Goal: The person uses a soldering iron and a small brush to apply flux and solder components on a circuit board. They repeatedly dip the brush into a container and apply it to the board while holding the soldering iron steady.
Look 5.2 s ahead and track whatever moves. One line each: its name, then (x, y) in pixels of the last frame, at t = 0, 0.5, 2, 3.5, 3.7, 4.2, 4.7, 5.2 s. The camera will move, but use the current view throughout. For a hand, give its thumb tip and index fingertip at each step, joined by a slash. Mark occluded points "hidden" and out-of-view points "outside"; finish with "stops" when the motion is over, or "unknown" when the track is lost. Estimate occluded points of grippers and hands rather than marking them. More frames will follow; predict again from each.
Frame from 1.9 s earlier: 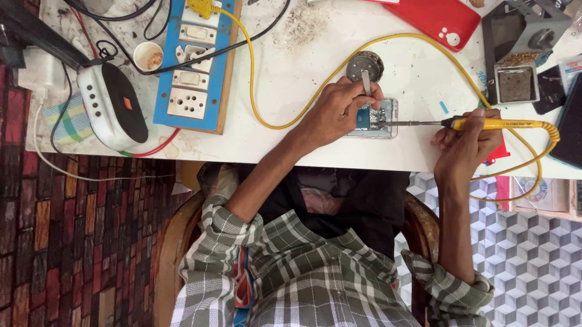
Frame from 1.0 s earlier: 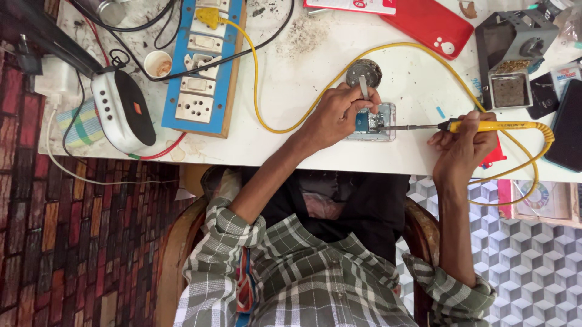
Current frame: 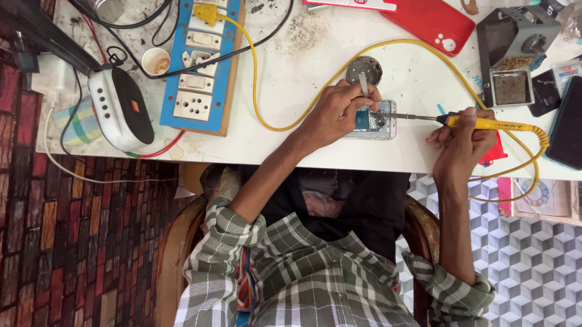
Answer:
yellow soldering iron: (462, 122) (463, 121) (464, 126) (471, 129) (479, 127) (475, 126) (470, 129) (469, 129)
thin metal tweezers: (365, 86) (366, 86) (365, 86) (364, 86) (323, 84) (320, 117) (332, 119) (314, 98)
left hand: (368, 98)/(375, 99) (367, 102)/(377, 100) (366, 101)/(375, 100) (364, 97)/(373, 94) (343, 92)/(351, 85) (335, 120)/(343, 118) (335, 125)/(345, 118) (330, 97)/(334, 86)
right hand: (473, 107)/(465, 121) (475, 107)/(462, 123) (475, 112)/(469, 124) (492, 116)/(479, 126) (503, 116)/(485, 125) (499, 115)/(482, 127) (488, 116)/(478, 125) (484, 117)/(474, 126)

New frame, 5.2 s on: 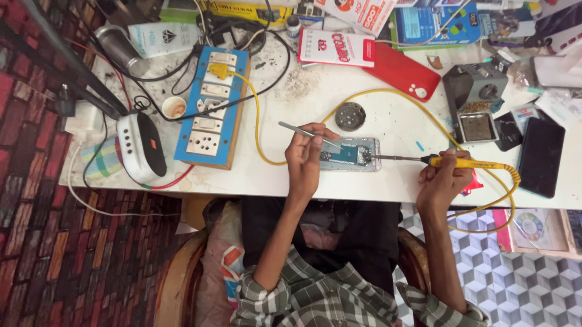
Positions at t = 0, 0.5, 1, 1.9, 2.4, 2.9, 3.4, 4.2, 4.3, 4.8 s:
thin metal tweezers: (308, 134) (321, 132) (334, 130) (303, 131) (327, 137) (337, 141) (335, 139) (329, 141) (330, 143) (335, 141)
left hand: (322, 133)/(325, 125) (332, 136)/(337, 129) (344, 135)/(351, 131) (314, 132)/(319, 125) (335, 144)/(344, 140) (340, 148)/(349, 141) (342, 142)/(348, 140) (337, 145)/(334, 149) (336, 148)/(335, 152) (342, 146)/(344, 148)

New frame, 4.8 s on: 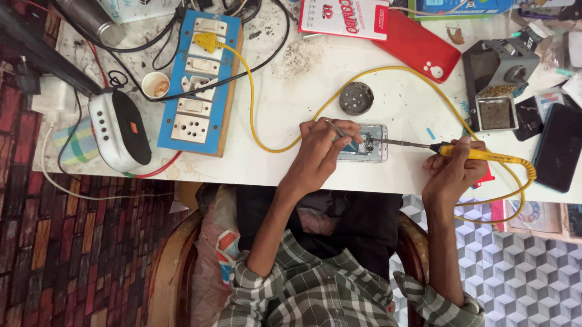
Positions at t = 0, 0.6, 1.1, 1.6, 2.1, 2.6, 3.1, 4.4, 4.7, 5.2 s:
left hand: (348, 138)/(349, 140) (343, 132)/(352, 130) (331, 142)/(344, 137) stops
right hand: (467, 138)/(457, 150) (463, 137)/(453, 151) (476, 146)/(466, 152) (465, 143)/(454, 151) stops

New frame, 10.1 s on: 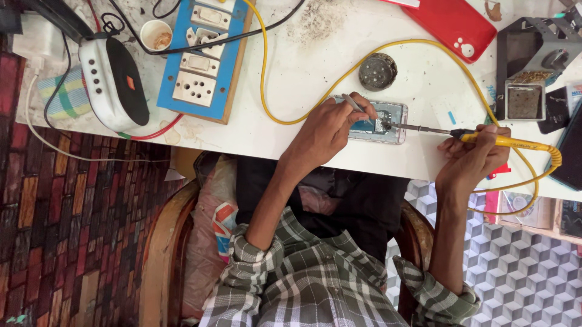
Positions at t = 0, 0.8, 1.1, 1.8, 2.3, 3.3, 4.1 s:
left hand: (350, 117)/(366, 109) (351, 115)/(365, 108) (351, 115)/(365, 109) (355, 116)/(364, 110) (351, 115)/(362, 114) (353, 118)/(368, 117) (368, 114)/(375, 109)
right hand: (496, 126)/(480, 132) (494, 124)/(477, 130) (494, 127)/(480, 133) (494, 127)/(480, 133) (497, 126)/(480, 132) (490, 128)/(480, 139) (482, 134)/(469, 141)

